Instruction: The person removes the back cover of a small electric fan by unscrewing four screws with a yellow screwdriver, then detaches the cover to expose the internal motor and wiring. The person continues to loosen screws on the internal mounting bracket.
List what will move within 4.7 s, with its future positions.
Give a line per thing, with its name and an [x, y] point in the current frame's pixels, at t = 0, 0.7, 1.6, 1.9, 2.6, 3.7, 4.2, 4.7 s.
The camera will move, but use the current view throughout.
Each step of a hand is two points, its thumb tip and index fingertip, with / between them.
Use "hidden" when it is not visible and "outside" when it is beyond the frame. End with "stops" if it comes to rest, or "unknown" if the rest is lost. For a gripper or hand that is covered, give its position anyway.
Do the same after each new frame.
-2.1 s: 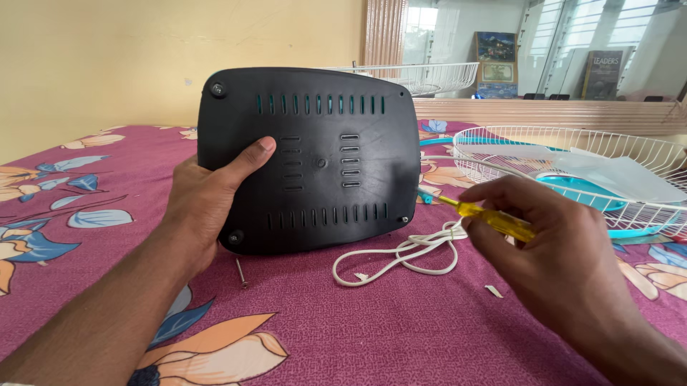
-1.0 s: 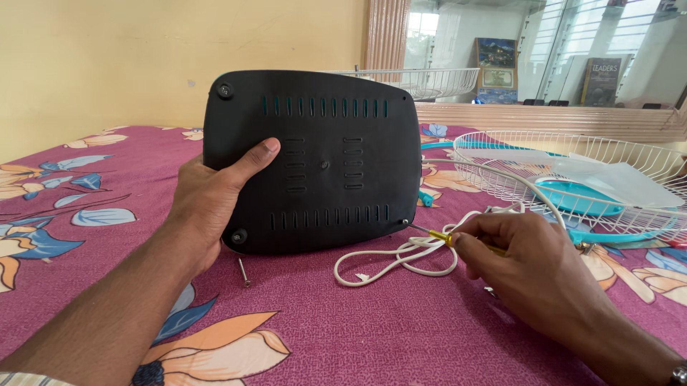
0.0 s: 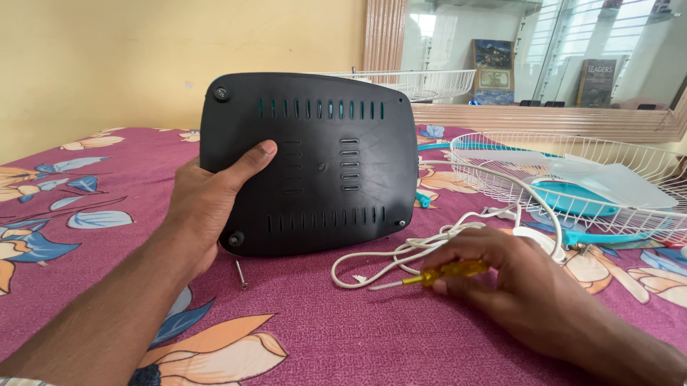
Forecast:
small silver screw: [401, 223] [401, 223] [401, 227] [402, 225] [424, 194] [428, 172] [420, 174] [420, 178]
left hand: [272, 150]/[264, 156] [265, 140]/[215, 134] [242, 126]/[245, 156] [239, 126]/[244, 157] [218, 120]/[175, 109] [423, 169]/[421, 151] [415, 175]/[417, 179] [416, 176]/[419, 174]
right hand: [440, 290]/[425, 270] [430, 224]/[434, 221] [401, 229]/[416, 238] [403, 232]/[417, 235] [429, 198]/[429, 203] [438, 173]/[433, 184] [419, 179]/[424, 181] [435, 175]/[417, 188]

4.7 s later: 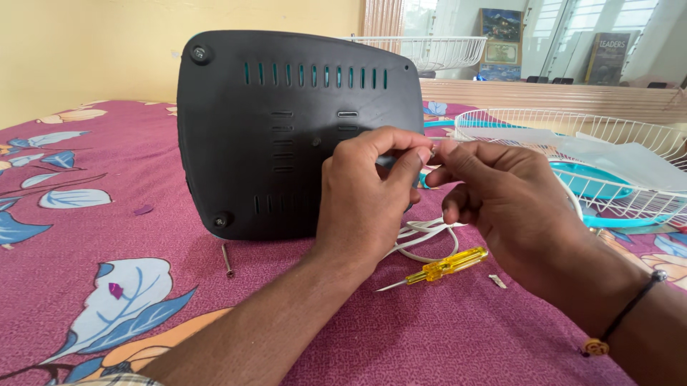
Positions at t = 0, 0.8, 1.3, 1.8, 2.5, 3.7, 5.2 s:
yellow screwdriver: [442, 268] [442, 268] [442, 268] [442, 268] [442, 268] [442, 268] [453, 253]
small silver screw: [433, 150] [438, 184] [560, 173] [572, 191] [584, 210] [543, 217] hidden
round white plastic cap: [568, 227] [568, 227] [568, 227] hidden hidden [501, 197] [496, 194]
left hand: [427, 148]/[431, 146] [396, 148]/[404, 129] [422, 164]/[429, 138] [660, 251]/[679, 215] [489, 186]/[498, 181] [504, 222]/[504, 196] [198, 55]/[144, 12]
right hand: [449, 147]/[426, 162] [446, 186]/[442, 187] [590, 181]/[568, 188] [617, 217]/[615, 217] [583, 208]/[586, 219] [541, 215]/[554, 216] [448, 267]/[425, 252]

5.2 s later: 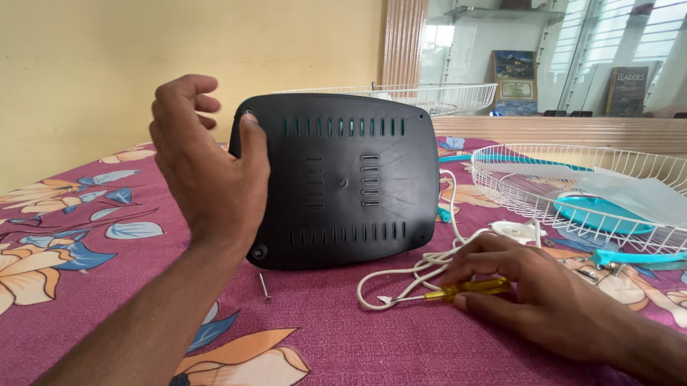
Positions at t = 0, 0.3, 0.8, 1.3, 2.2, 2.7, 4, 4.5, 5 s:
black fan base: [338, 182] [334, 184] [342, 181] [346, 180] [345, 176] [346, 176] [351, 177] stops
yellow screwdriver: [464, 288] [454, 240] [425, 151] [423, 145] [418, 159] [425, 158] [338, 123] [328, 127] [328, 129]
left hand: [248, 122]/[213, 95] [275, 121]/[242, 108] [297, 123]/[287, 117] [300, 125]/[283, 123] [308, 132]/[290, 113] [309, 135]/[292, 113] [336, 137]/[319, 112] [338, 137]/[319, 116] [338, 137]/[320, 118]
right hand: [462, 302]/[440, 287] [474, 252]/[465, 254] [449, 163]/[453, 165] [426, 157]/[437, 140] [424, 169]/[425, 158] [426, 170]/[424, 158] [359, 104]/[348, 126] [341, 115]/[335, 126] [344, 115]/[335, 128]

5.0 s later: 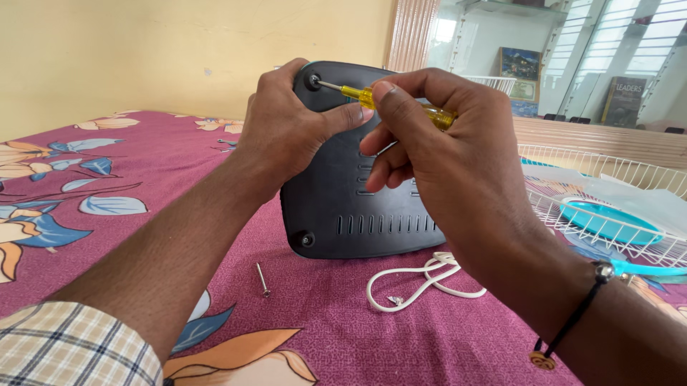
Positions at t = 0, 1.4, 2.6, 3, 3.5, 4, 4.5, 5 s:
yellow screwdriver: [378, 101] [408, 97] [388, 112] [382, 96] [415, 98] [394, 105] [393, 103] [392, 94]
right hand: [385, 89]/[367, 105] [401, 114]/[391, 88] [406, 93]/[388, 127] [390, 94]/[387, 111] [414, 116]/[407, 88] [417, 103]/[392, 120] [411, 86]/[387, 112] [397, 108]/[381, 83]

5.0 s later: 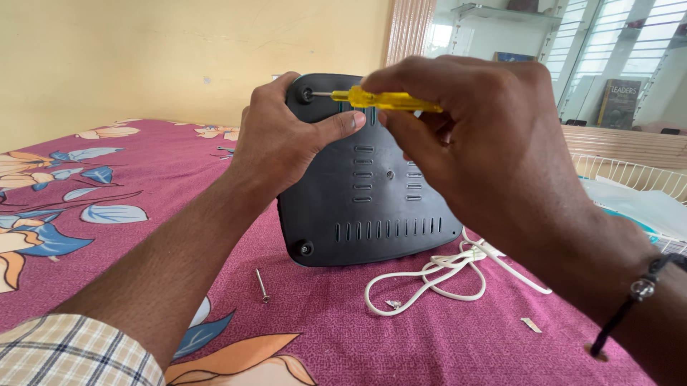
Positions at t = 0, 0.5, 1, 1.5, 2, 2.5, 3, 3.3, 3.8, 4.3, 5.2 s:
yellow screwdriver: [382, 100] [408, 103] [459, 167] [500, 265] [487, 281] stops
black rubber foot with screw: [305, 94] [305, 94] [305, 94] [305, 94] [305, 94] [305, 94] [305, 94] [308, 125] [318, 125] [334, 126] [509, 158]
left hand: [361, 125]/[335, 102] [361, 122]/[334, 100] [359, 122]/[322, 98] [357, 123]/[327, 102] [354, 125]/[323, 105] [358, 123]/[324, 99] [347, 126]/[315, 104] [342, 129]/[315, 100] [338, 134]/[312, 99] [341, 126]/[308, 99] [452, 175]/[459, 160]
right hand: [388, 113]/[373, 89] [413, 109]/[402, 97] [474, 182]/[451, 187] [523, 284]/[506, 265] [501, 299]/[481, 273] [430, 190]/[421, 180] [337, 117]/[317, 106] [317, 130]/[312, 118] [319, 137]/[333, 124] [337, 140]/[331, 130] [514, 167]/[512, 173]

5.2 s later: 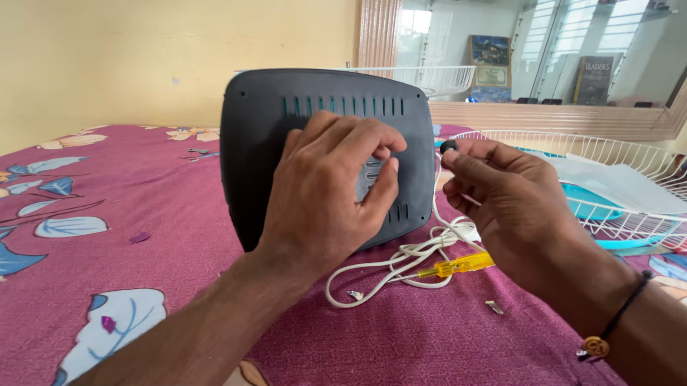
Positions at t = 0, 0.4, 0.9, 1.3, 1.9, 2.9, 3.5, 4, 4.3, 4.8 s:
black rubber foot with screw: [449, 147] [453, 144] [463, 140] [463, 140] [465, 141] [465, 147] [473, 175] [539, 223] [525, 243] [526, 246]
left hand: [390, 168]/[394, 153] [435, 134]/[434, 99] [453, 137]/[456, 125] [455, 141]/[464, 127] [458, 139]/[461, 135] [457, 140]/[457, 135] [446, 117]/[440, 87] [465, 156]/[466, 135] [477, 189]/[478, 173] [482, 202]/[484, 186]
right hand: [455, 156]/[454, 162] [459, 152]/[460, 155] [469, 146]/[466, 149] [470, 141]/[463, 149] [476, 143]/[464, 148] [478, 146]/[467, 153] [491, 177]/[478, 184] [546, 222]/[541, 220] [528, 239]/[529, 242] [533, 242]/[530, 236]

